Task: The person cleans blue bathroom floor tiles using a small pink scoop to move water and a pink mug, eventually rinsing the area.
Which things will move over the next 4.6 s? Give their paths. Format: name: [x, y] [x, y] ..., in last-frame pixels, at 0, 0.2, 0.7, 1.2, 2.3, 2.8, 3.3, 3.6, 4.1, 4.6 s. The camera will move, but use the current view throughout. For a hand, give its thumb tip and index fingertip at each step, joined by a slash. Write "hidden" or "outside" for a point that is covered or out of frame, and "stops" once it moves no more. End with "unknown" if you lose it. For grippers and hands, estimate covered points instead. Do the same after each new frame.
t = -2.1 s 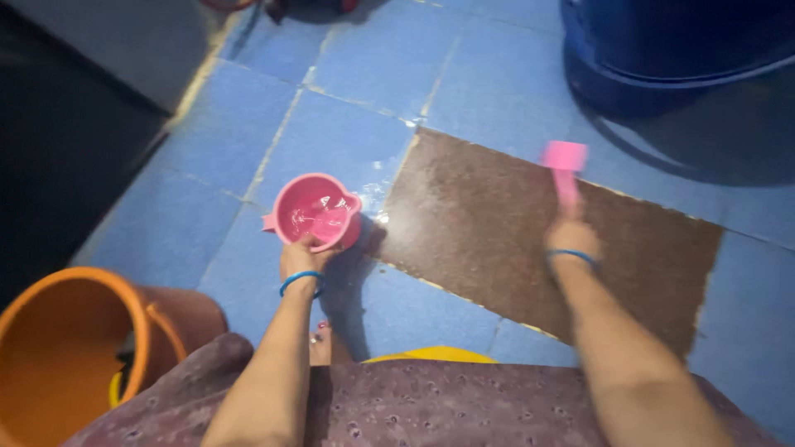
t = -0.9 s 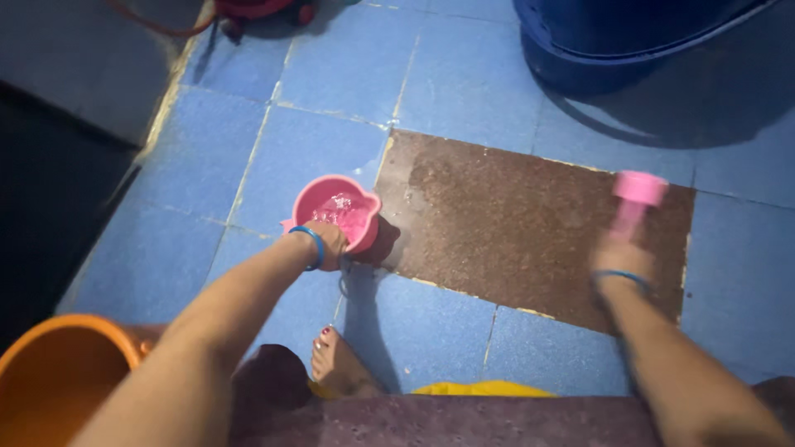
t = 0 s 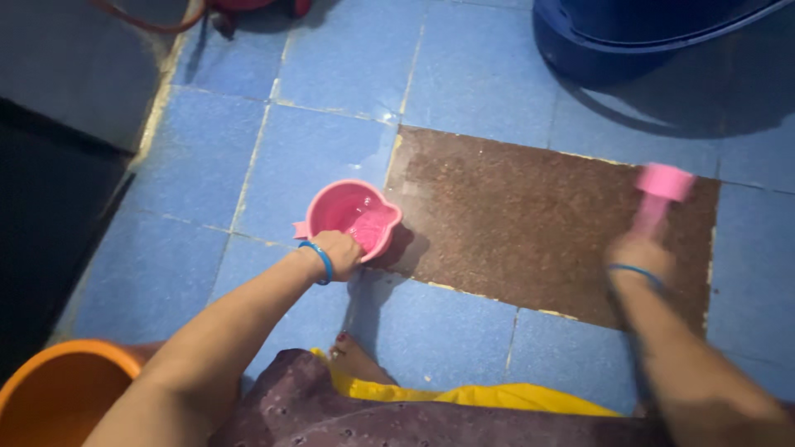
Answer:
pink plastic mug: [352, 223] [341, 223] [335, 214] [336, 202] [416, 231] [390, 214] [409, 205] [413, 213] [411, 217] [420, 228]
pink scrub brush: [658, 196] [425, 193] [680, 221] [571, 245] [659, 273] [504, 277] [460, 304] [661, 338] [571, 285] [519, 278]
left hand: [348, 264]/[349, 262] [337, 263]/[344, 260] [341, 255]/[342, 251] [353, 244]/[349, 238] [386, 263]/[397, 259] [362, 241]/[364, 235] [377, 232]/[378, 228] [380, 235]/[384, 233] [378, 241]/[384, 239] [391, 247]/[393, 248]
right hand: [619, 239]/[630, 239] [459, 235]/[463, 234] [644, 256]/[668, 255] [586, 297]/[602, 276] [636, 326]/[663, 300] [535, 330]/[537, 319] [505, 358]/[506, 328] [629, 383]/[659, 367] [561, 352]/[582, 339] [534, 339]/[539, 329]

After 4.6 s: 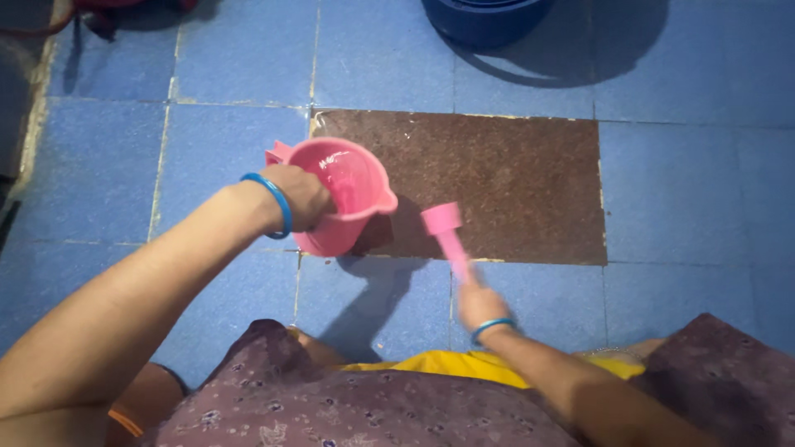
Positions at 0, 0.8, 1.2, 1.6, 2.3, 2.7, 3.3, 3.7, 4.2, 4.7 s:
pink plastic mug: [337, 194] [333, 174] [279, 154] [264, 191] [287, 243] [282, 204] [290, 222] [346, 213] [461, 250] [513, 206]
pink scrub brush: [448, 235] [463, 249] [490, 246] [439, 195] [404, 138] [385, 108] [426, 150] [604, 152] [484, 200] [652, 201]
left hand: [311, 216]/[315, 218] [306, 203]/[314, 201] [259, 184]/[261, 179] [235, 219]/[246, 212] [270, 251]/[280, 247] [271, 218]/[276, 221] [274, 251]/[282, 242] [326, 246]/[326, 238] [443, 266]/[446, 253] [493, 223]/[491, 214]
right hand: [470, 287]/[473, 277] [492, 298]/[493, 282] [493, 305]/[506, 279] [458, 249]/[459, 216] [355, 240]/[351, 215] [414, 158]/[409, 132] [447, 187]/[447, 178] [581, 190]/[591, 164] [497, 251]/[493, 221] [635, 257]/[646, 226]

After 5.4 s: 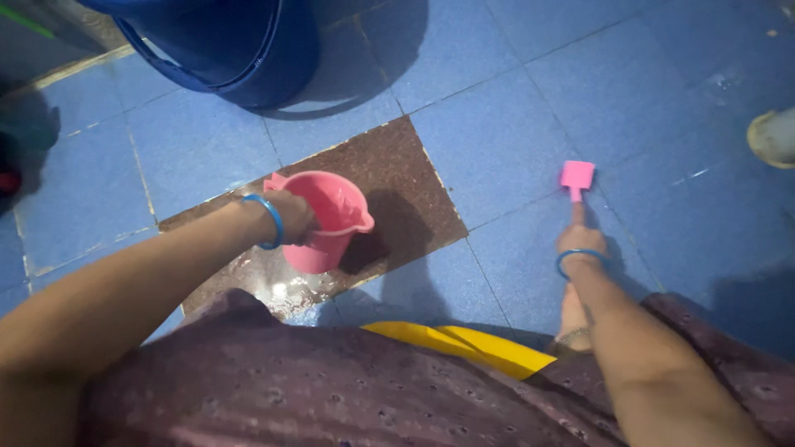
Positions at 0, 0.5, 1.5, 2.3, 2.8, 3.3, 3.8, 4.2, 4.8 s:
pink plastic mug: [319, 220] [320, 230] [382, 145] [591, 253] [503, 158] [438, 177] [470, 97] [480, 142] [384, 44]
pink scrub brush: [576, 181] [564, 197] [437, 211] [659, 198] [607, 130] [587, 130] [567, 131] [546, 140] [602, 115]
left hand: [301, 240]/[305, 235] [300, 252]/[305, 247] [358, 166]/[362, 166] [641, 249]/[635, 250] [467, 173]/[468, 179] [483, 148]/[482, 152] [445, 106]/[449, 95] [516, 88]/[489, 84] [356, 77]/[351, 43]
right hand: [555, 228]/[564, 204] [559, 237]/[571, 243] [477, 254]/[463, 224] [665, 225]/[665, 213] [616, 158]/[624, 143] [592, 162]/[605, 154] [578, 131]/[584, 133] [562, 140]/[571, 137] [584, 130]/[596, 120]

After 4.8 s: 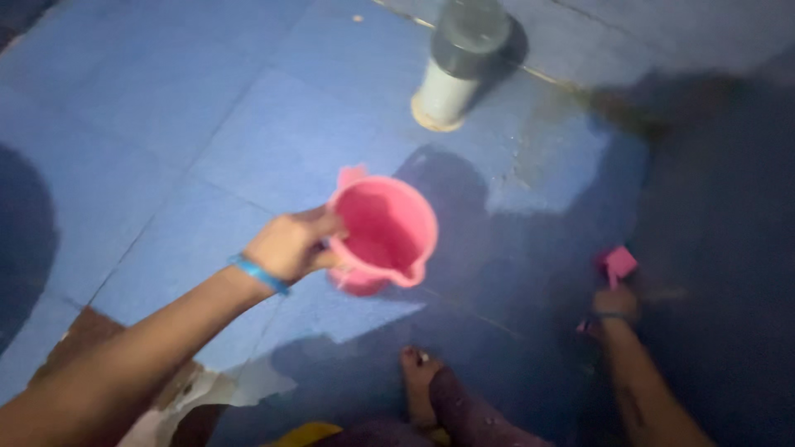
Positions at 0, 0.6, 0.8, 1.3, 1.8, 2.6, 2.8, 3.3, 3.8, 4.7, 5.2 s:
pink plastic mug: [379, 233] [64, 232] [72, 52] [221, 151] [290, 179] [259, 53] [384, 160] [499, 309] [459, 285] [388, 269] [359, 304]
pink scrub brush: [615, 269] [562, 253] [618, 266] [473, 241] [445, 218] [658, 315] [726, 386] outside outside [674, 327] [420, 318]
left hand: [348, 264]/[347, 231] [213, 317]/[207, 273] [241, 250]/[221, 195] [259, 170]/[252, 136] [307, 172]/[310, 158] [229, 76]/[199, 52] [352, 200]/[327, 177] [474, 334]/[466, 304] [434, 314]/[428, 294] [376, 313]/[360, 292] [348, 342]/[330, 320]
right hand: [596, 282]/[610, 272] [573, 279]/[572, 259] [629, 280]/[625, 264] [488, 283]/[492, 262] [455, 264]/[458, 240] [696, 341]/[684, 320] [760, 443]/[751, 414] outside outside [670, 352]/[665, 330] [465, 337]/[456, 320]

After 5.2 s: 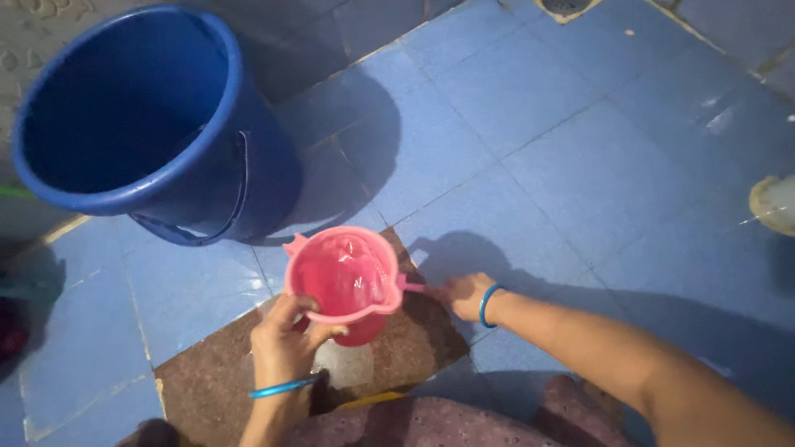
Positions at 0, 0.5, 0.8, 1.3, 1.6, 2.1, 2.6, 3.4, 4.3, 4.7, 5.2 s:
pink plastic mug: [345, 283] [368, 287] [411, 263] [400, 259] [394, 287] [389, 285] [394, 256] [395, 216] [390, 215] [391, 219] [396, 220]
pink scrub brush: [415, 288] [570, 196] [562, 199] [547, 205] [511, 223] [566, 217] [495, 258] [542, 177] [417, 292] [550, 171] [457, 199]
left hand: [342, 322]/[319, 305] [364, 324]/[343, 306] [401, 300]/[382, 279] [402, 292]/[389, 284] [383, 327]/[362, 307] [354, 252]/[372, 247] [353, 251]/[331, 242] [343, 207]/[329, 190] [336, 200]/[348, 182] [341, 203]/[348, 184] [347, 199]/[353, 186]
right hand: [463, 296]/[450, 282] [584, 238]/[580, 221] [457, 294]/[447, 282] [571, 255]/[563, 226] [535, 277]/[516, 248] [594, 256]/[592, 230] [544, 284]/[536, 264] [558, 217]/[551, 198] [483, 309]/[446, 285] [546, 215]/[550, 200] [482, 250]/[478, 230]

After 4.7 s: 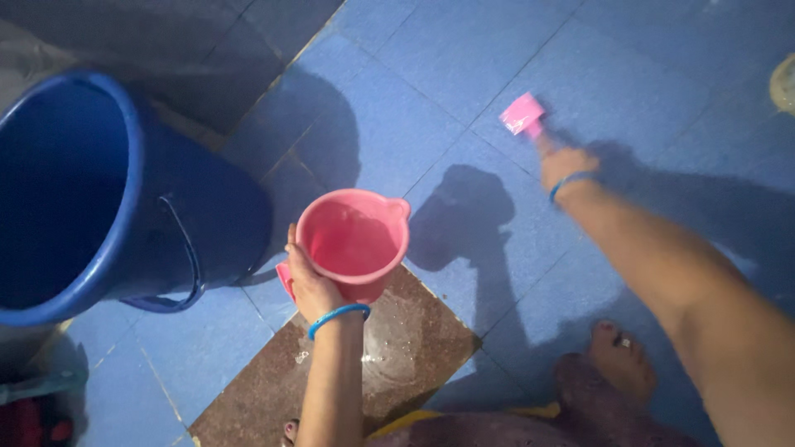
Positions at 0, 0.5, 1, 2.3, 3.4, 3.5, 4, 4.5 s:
pink plastic mug: [353, 242] [359, 240] [322, 276] [358, 281] [356, 291] [358, 290] [356, 290] [362, 270]
pink scrub brush: [528, 122] [433, 183] [430, 213] [624, 123] [440, 229] [514, 131] [419, 182] [456, 260]
left hand: [289, 245]/[297, 218] [296, 238]/[305, 216] [261, 294]/[277, 267] [298, 297]/[318, 272] [304, 305]/[323, 282] [304, 306]/[323, 283] [302, 305]/[323, 281] [310, 285]/[323, 267]
right hand: [536, 172]/[536, 153] [475, 231]/[465, 210] [470, 234]/[478, 218] [612, 178]/[616, 156] [501, 239]/[482, 224] [540, 180]/[542, 156] [479, 202]/[457, 180] [519, 271]/[493, 253]

